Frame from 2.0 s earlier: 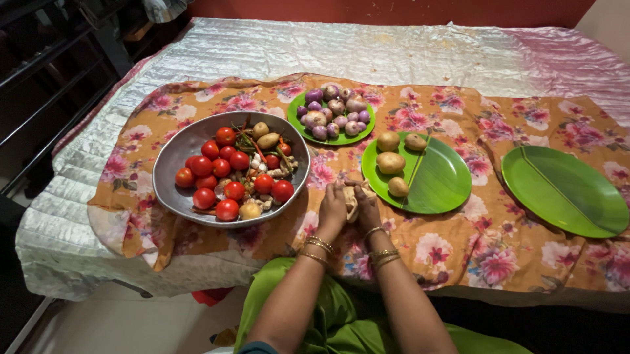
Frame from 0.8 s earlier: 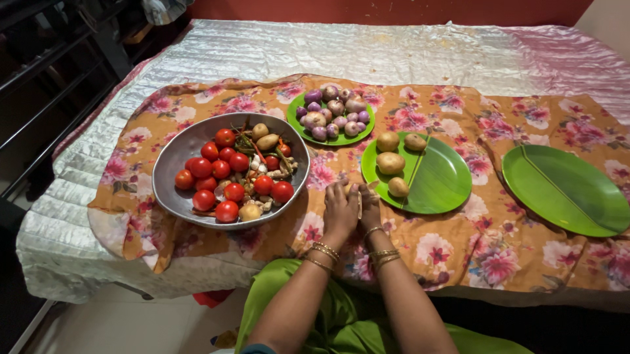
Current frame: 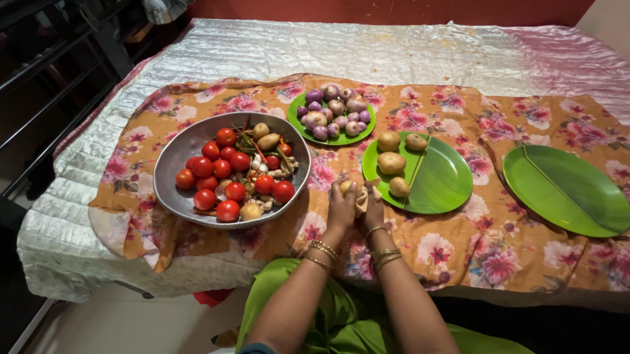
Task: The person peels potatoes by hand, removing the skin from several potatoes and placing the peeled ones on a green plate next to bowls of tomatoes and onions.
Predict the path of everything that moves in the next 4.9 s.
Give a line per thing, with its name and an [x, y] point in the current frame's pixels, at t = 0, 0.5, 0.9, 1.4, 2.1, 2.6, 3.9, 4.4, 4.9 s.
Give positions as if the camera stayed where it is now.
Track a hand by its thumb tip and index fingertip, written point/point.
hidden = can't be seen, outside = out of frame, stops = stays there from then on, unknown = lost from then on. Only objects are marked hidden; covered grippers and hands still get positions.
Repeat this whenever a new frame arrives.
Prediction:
beige wiping rag: [363, 199] [365, 203] [364, 195] [361, 195] [362, 204] [378, 198] [381, 195] stops
round potato: [348, 186] [355, 194] [347, 189] [339, 187] [358, 195] [358, 198] [361, 193] [365, 197] [356, 190]
left hand: [353, 185]/[347, 182] [342, 185]/[342, 185] [340, 180]/[330, 181] [341, 182]/[333, 180] [346, 187]/[340, 197] [370, 196]/[351, 202] [366, 197]/[350, 192] [374, 202]/[350, 193] [368, 193]/[345, 190]
right hand: [370, 184]/[363, 187] [367, 184]/[363, 185] [351, 196]/[349, 192] [350, 197]/[351, 191] [372, 187]/[360, 190] [378, 184]/[371, 191] [376, 184]/[365, 185] [386, 185]/[370, 186] [371, 183]/[363, 185]

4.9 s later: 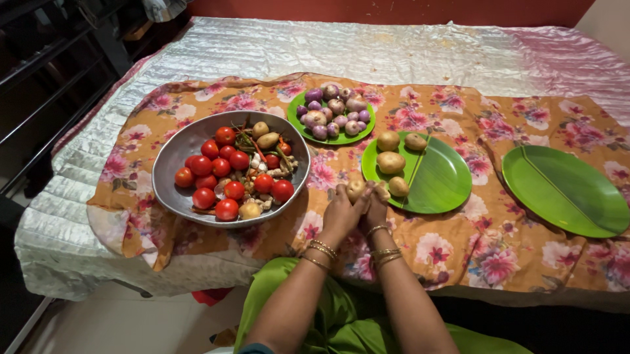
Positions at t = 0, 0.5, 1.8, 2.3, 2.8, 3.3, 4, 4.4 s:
beige wiping rag: [381, 192] [370, 199] [374, 201] [365, 195] [384, 197] [387, 197] [372, 192] [367, 192]
round potato: [356, 190] [364, 193] [361, 200] [351, 186] [375, 181] [388, 179] stops
left hand: [368, 193]/[345, 190] [360, 186]/[357, 200] [348, 188]/[356, 202] [345, 189]/[342, 183] [364, 198]/[359, 183] [365, 202]/[360, 183] [354, 193]/[348, 172] [322, 178]/[307, 154]
right hand: [371, 183]/[363, 185] [379, 181]/[366, 180] [381, 187]/[374, 188] [352, 192]/[358, 186] [381, 185]/[372, 190] [380, 187]/[382, 179] [358, 192]/[367, 182] [356, 192]/[358, 181]

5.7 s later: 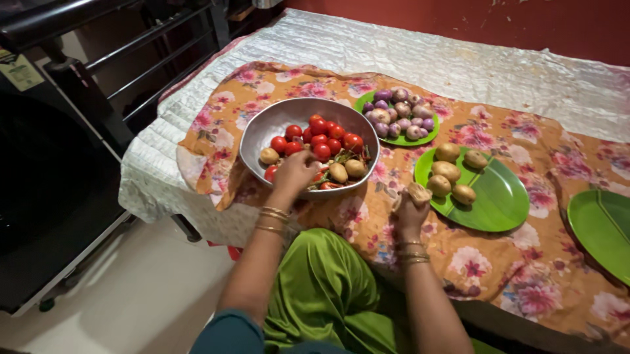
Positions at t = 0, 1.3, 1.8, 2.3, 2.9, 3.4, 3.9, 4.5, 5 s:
beige wiping rag: [417, 194] outside [397, 201] [385, 206] [410, 205] [424, 185] [429, 177] [425, 170] [422, 172]
oval potato: [338, 173] [371, 168] [379, 204] hidden hidden [418, 188] [411, 184] [404, 170] [401, 176]
left hand: [318, 164]/[313, 157] [373, 177]/[365, 156] [370, 196]/[391, 192] [385, 200]/[401, 210] [393, 187]/[404, 186] [431, 192]/[416, 169] [400, 170]/[409, 175] [409, 165]/[403, 166] [388, 163]/[388, 163]
right hand: [405, 188]/[410, 187] [432, 224]/[440, 216] [391, 198]/[395, 187] [388, 206]/[393, 198] [401, 198]/[399, 197] [430, 175]/[419, 176] [427, 169]/[417, 169] [416, 167]/[408, 170] [414, 166]/[414, 166]

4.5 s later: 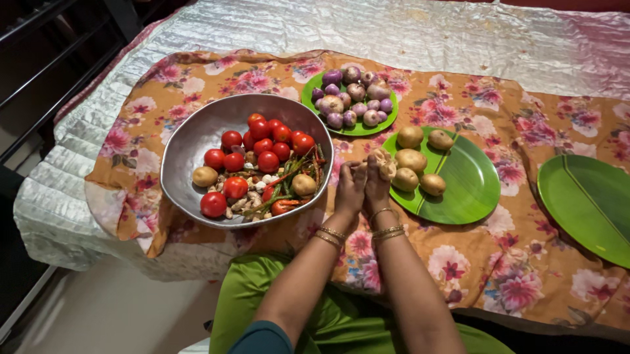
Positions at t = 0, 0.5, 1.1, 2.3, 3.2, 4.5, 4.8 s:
left hand: [363, 167]/[358, 166] [340, 163]/[342, 160] [355, 167]/[352, 158] [356, 172]/[352, 167] [365, 179]/[360, 168] [363, 170]/[367, 167] [345, 166]/[352, 163]
right hand: [372, 161]/[365, 164] [371, 160]/[371, 160] [377, 165]/[368, 151] [381, 176]/[359, 156] [378, 162]/[369, 158] [380, 160]/[365, 157] [384, 159]/[362, 162]

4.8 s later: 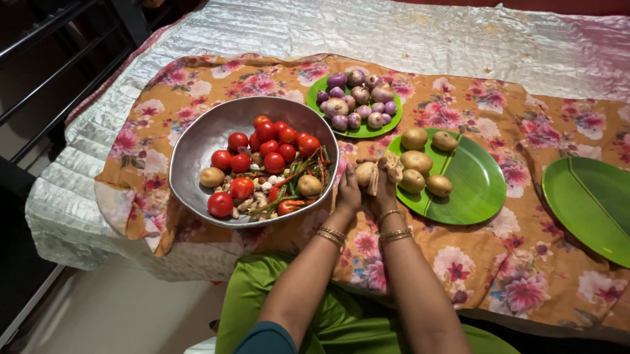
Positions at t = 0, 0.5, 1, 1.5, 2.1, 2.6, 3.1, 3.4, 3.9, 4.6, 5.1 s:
left hand: [348, 166]/[354, 163] [354, 166]/[362, 166] [355, 167]/[363, 162] [364, 169]/[363, 163] [349, 167]/[352, 164] [350, 167]/[352, 167] [367, 170]/[363, 169] [354, 169]/[360, 168] stops
right hand: [386, 159]/[364, 162] [377, 161]/[368, 161] [383, 159]/[368, 155] [378, 163]/[373, 160] [377, 164]/[367, 164] [372, 165]/[359, 165] [389, 163]/[375, 166] [396, 158]/[379, 169] [389, 161]/[370, 165] [362, 169]/[361, 168] [381, 163]/[377, 170]

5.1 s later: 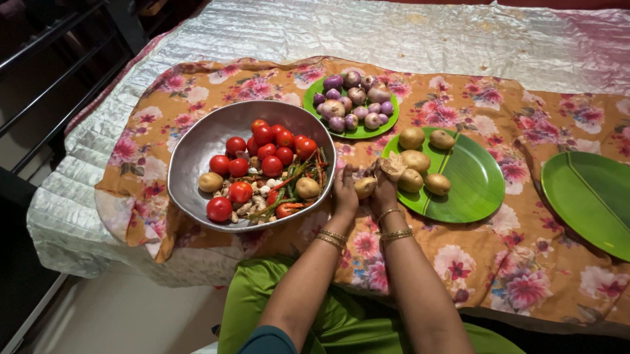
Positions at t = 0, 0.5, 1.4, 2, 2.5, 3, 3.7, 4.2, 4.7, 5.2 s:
beige wiping rag: [391, 166] [370, 170] [383, 168] [364, 169] [363, 170] [360, 174] [356, 176] [354, 178] [365, 195] [359, 196]
oval potato: [364, 186] [347, 175] [356, 179] [361, 202] [361, 202] hidden hidden hidden [354, 205] [350, 215]
left hand: [347, 167]/[356, 170] [334, 168]/[343, 162] [338, 163]/[360, 167] [333, 167]/[346, 170] [410, 229]/[408, 222] [501, 296]/[550, 270] [375, 183]/[377, 173] [360, 178]/[355, 171] [356, 182]/[356, 185] [347, 201]/[356, 200]
right hand: [379, 163]/[375, 169] [361, 167]/[363, 167] [370, 163]/[360, 160] [352, 184]/[378, 158] [357, 182]/[374, 169] [362, 181]/[369, 175] [355, 176]/[357, 165] [356, 187]/[351, 170] [522, 257]/[534, 252] [541, 290]/[559, 275]

